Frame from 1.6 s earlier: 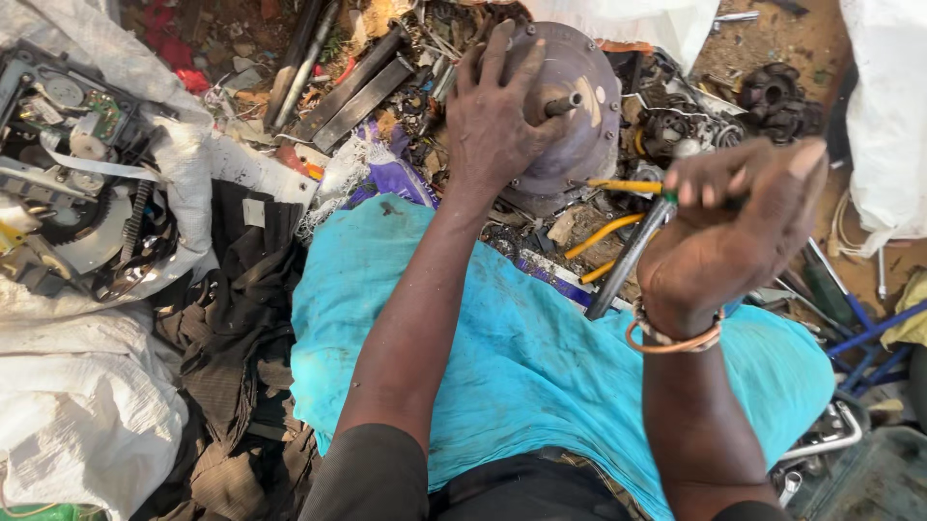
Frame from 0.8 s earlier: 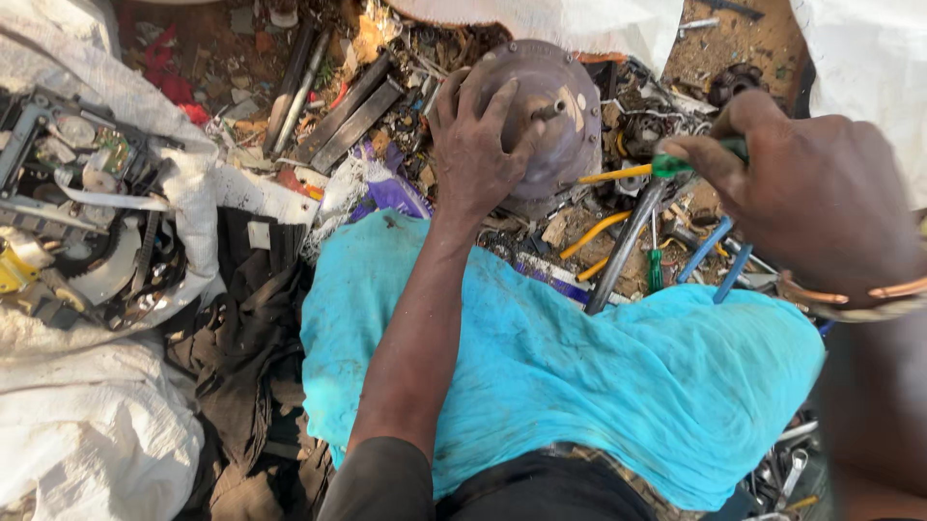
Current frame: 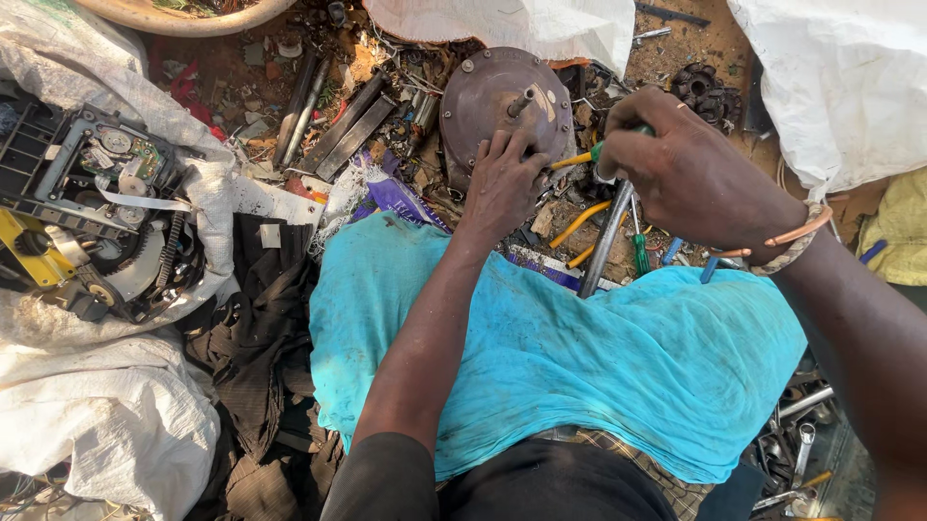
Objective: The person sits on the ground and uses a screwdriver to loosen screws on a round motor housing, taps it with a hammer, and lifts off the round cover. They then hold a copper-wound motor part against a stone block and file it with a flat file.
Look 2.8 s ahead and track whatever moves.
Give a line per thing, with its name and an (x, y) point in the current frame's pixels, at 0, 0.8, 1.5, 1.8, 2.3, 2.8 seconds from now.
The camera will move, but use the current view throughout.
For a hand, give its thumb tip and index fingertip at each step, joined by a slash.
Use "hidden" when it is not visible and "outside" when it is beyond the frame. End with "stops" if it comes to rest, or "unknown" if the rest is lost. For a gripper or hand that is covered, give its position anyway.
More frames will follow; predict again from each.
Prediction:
screwdriver with green handle and yellow shaft: (595, 155) (597, 149) (691, 202) (650, 230) (637, 231) (635, 233)
left hand: (537, 181)/(544, 160) (539, 181)/(543, 160) (537, 179)/(543, 164) (531, 176)/(536, 163) (534, 182)/(526, 155) (534, 171)/(517, 164)
right hand: (604, 166)/(613, 142) (627, 154)/(624, 143) (710, 226)/(722, 219) (673, 252)/(683, 251) (660, 251)/(668, 251) (661, 255)/(669, 254)

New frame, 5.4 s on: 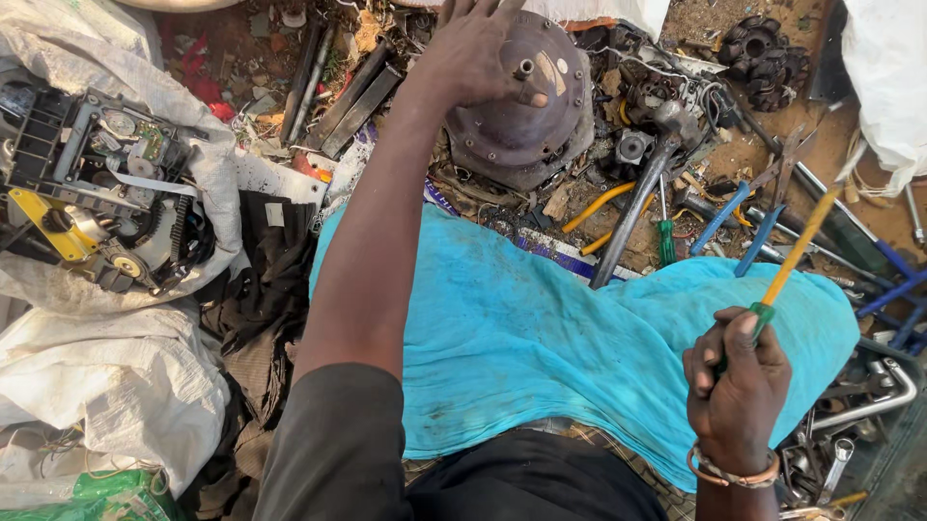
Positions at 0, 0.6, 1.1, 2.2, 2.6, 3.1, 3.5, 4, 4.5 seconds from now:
round purple-grey motor housing: (519, 98) (539, 114) (528, 86) (534, 102) (533, 99) (531, 98) (531, 97) (526, 91) (535, 95)
screwdriver with green handle and yellow shaft: (769, 297) (712, 244) (688, 172) (595, 130) (620, 136) (619, 133) (639, 157) (662, 140) (616, 137)
left hand: (541, 107)/outside (566, 121)/(520, 43) (592, 132)/(527, 41) (567, 106)/(510, 47) (570, 108)/(516, 44) (576, 111)/(520, 50) (567, 126)/(525, 57) (576, 111)/(528, 44) (579, 113)/(535, 40)
right hand: (752, 316)/(723, 317) (716, 283)/(753, 267) (712, 178)/(774, 164) (689, 76)/(674, 132) (738, 91)/(688, 131) (753, 72)/(701, 120) (776, 132)/(723, 165) (824, 66)/(761, 119) (747, 118)/(694, 129)

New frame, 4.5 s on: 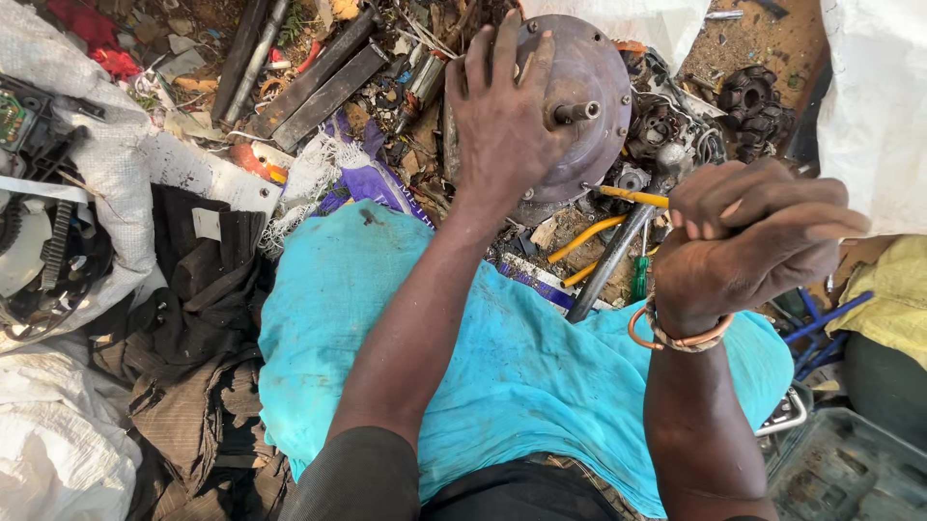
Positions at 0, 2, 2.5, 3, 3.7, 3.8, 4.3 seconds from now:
screwdriver with green handle and yellow shaft: (663, 201) (563, 303) (542, 346) stops
metal-handled hammer: (626, 236) (626, 236) (626, 229) (673, 254) (752, 324) (632, 271) (615, 256)
left hand: (579, 128)/(548, 37) (597, 101)/(550, 23) (575, 119)/(531, 23) (570, 118)/(525, 25) (576, 118)/(528, 27) (582, 114)/(528, 26) (575, 113)/(530, 18)
right hand: (841, 237)/(753, 214) (527, 361)/(557, 362) (593, 222)/(650, 204) (672, 237)/(660, 237) (698, 319)/(661, 305) (629, 277)/(611, 286) (626, 264)/(609, 289)

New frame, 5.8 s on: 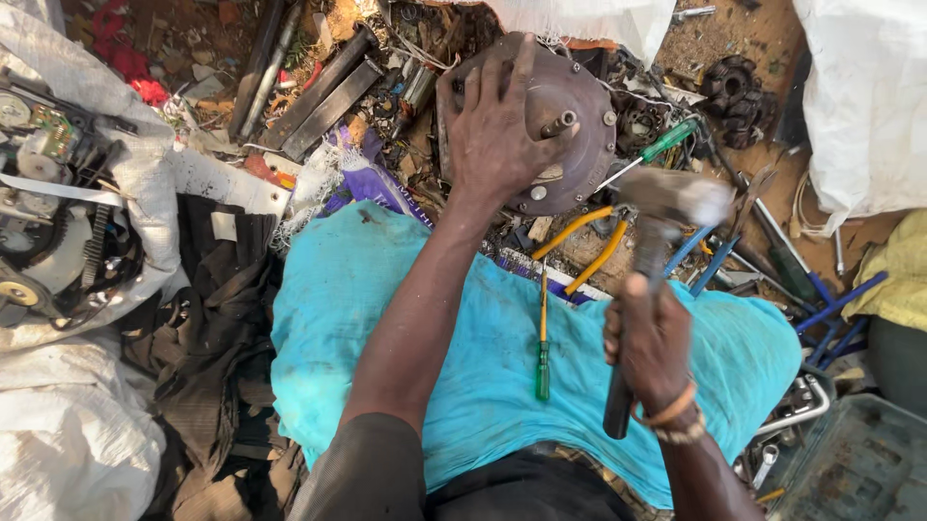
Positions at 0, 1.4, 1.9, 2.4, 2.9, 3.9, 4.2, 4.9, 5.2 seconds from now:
screwdriver with green handle and yellow shaft: (543, 337) (539, 338) (646, 279) (667, 172) (657, 156) (653, 166) (664, 161) (630, 169) (660, 158)
metal-handled hammer: (647, 275) (651, 255) stops
left hand: (576, 136)/(523, 39) (554, 117)/(494, 22) (574, 179)/(580, 166) (590, 177)/(615, 160) (599, 179)/(612, 160) (598, 178)/(595, 164) (595, 170)/(563, 171) (557, 143)/(521, 66) (560, 135)/(522, 61)
right hand: (643, 289)/(628, 306) (561, 400)/(524, 376) (690, 288)/(708, 272) (735, 173)/(778, 142) (751, 163)/(745, 130) (823, 115)/(743, 176) (823, 115)/(738, 179) (753, 193)/(708, 236) (803, 172)/(748, 221)

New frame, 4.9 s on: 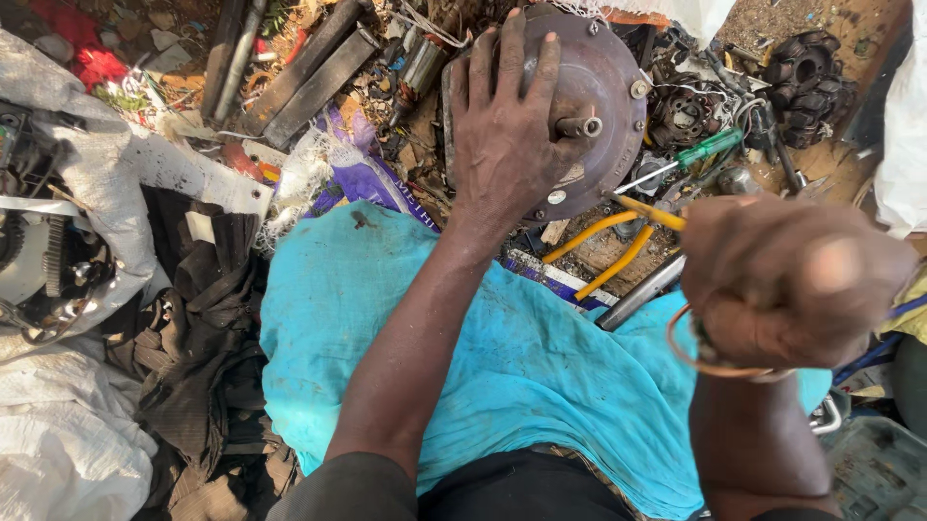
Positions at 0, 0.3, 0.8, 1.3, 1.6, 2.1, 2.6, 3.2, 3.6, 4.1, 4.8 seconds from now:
screwdriver with green handle and yellow shaft: (678, 223) (716, 195) (709, 190) (685, 171) (682, 171) (668, 178) (668, 142) (704, 145) (671, 280) (681, 283) (694, 278)
left hand: (586, 132)/(552, 37) (592, 123)/(554, 30) (601, 95)/(555, 19) (597, 131)/(582, 117) (636, 168)/(651, 133) (632, 168)/(641, 141) (633, 157)/(616, 138) (589, 152)/(603, 143) (578, 156)/(572, 135) (568, 155)/(564, 139) (598, 152)/(593, 123)
right hand: (836, 276)/(761, 305) (900, 238)/(812, 277) (735, 211)/(813, 188) (715, 185)/(731, 120) (713, 184)/(733, 113) (719, 188)/(707, 141) (639, 162)/(679, 124) (661, 162)/(685, 125) (628, 279)/(641, 262) (637, 287)/(651, 262) (651, 282)/(663, 259)

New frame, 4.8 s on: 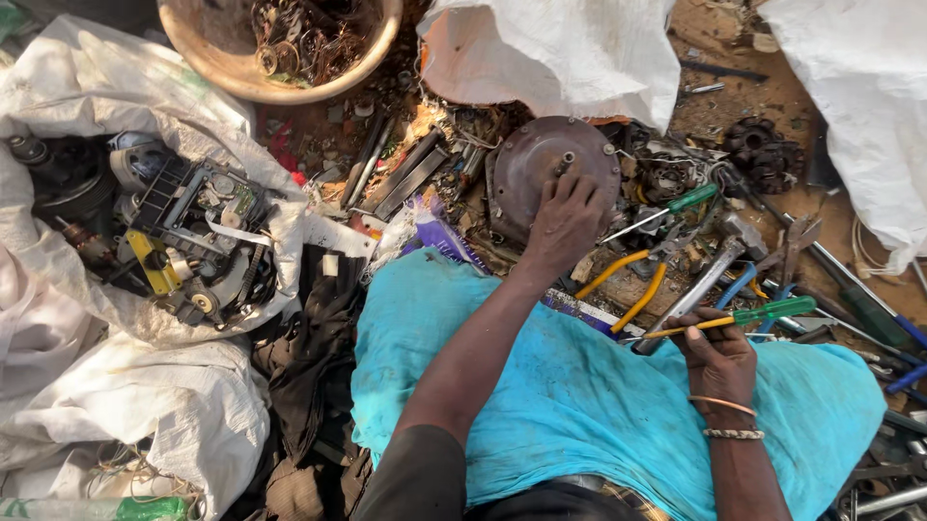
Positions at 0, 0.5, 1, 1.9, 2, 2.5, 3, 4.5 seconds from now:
screwdriver with green handle and yellow shaft: (731, 320) (743, 317) (740, 305) (741, 333) (730, 332) (719, 210) (705, 167) (681, 169)
left hand: (610, 214)/(601, 195) (629, 217)/(620, 178) (340, 159)/(307, 153) (598, 200)/(570, 149) (579, 191)/(568, 135) (590, 191)/(577, 136) (616, 171)/(651, 142) (592, 168)/(572, 127)
right hand: (691, 328)/(698, 307) (702, 323)/(710, 301) (698, 312)/(704, 295) (755, 324)/(720, 316) (738, 321)/(718, 310) (724, 210)/(803, 176) (717, 169)/(795, 130) (783, 118)/(735, 161)

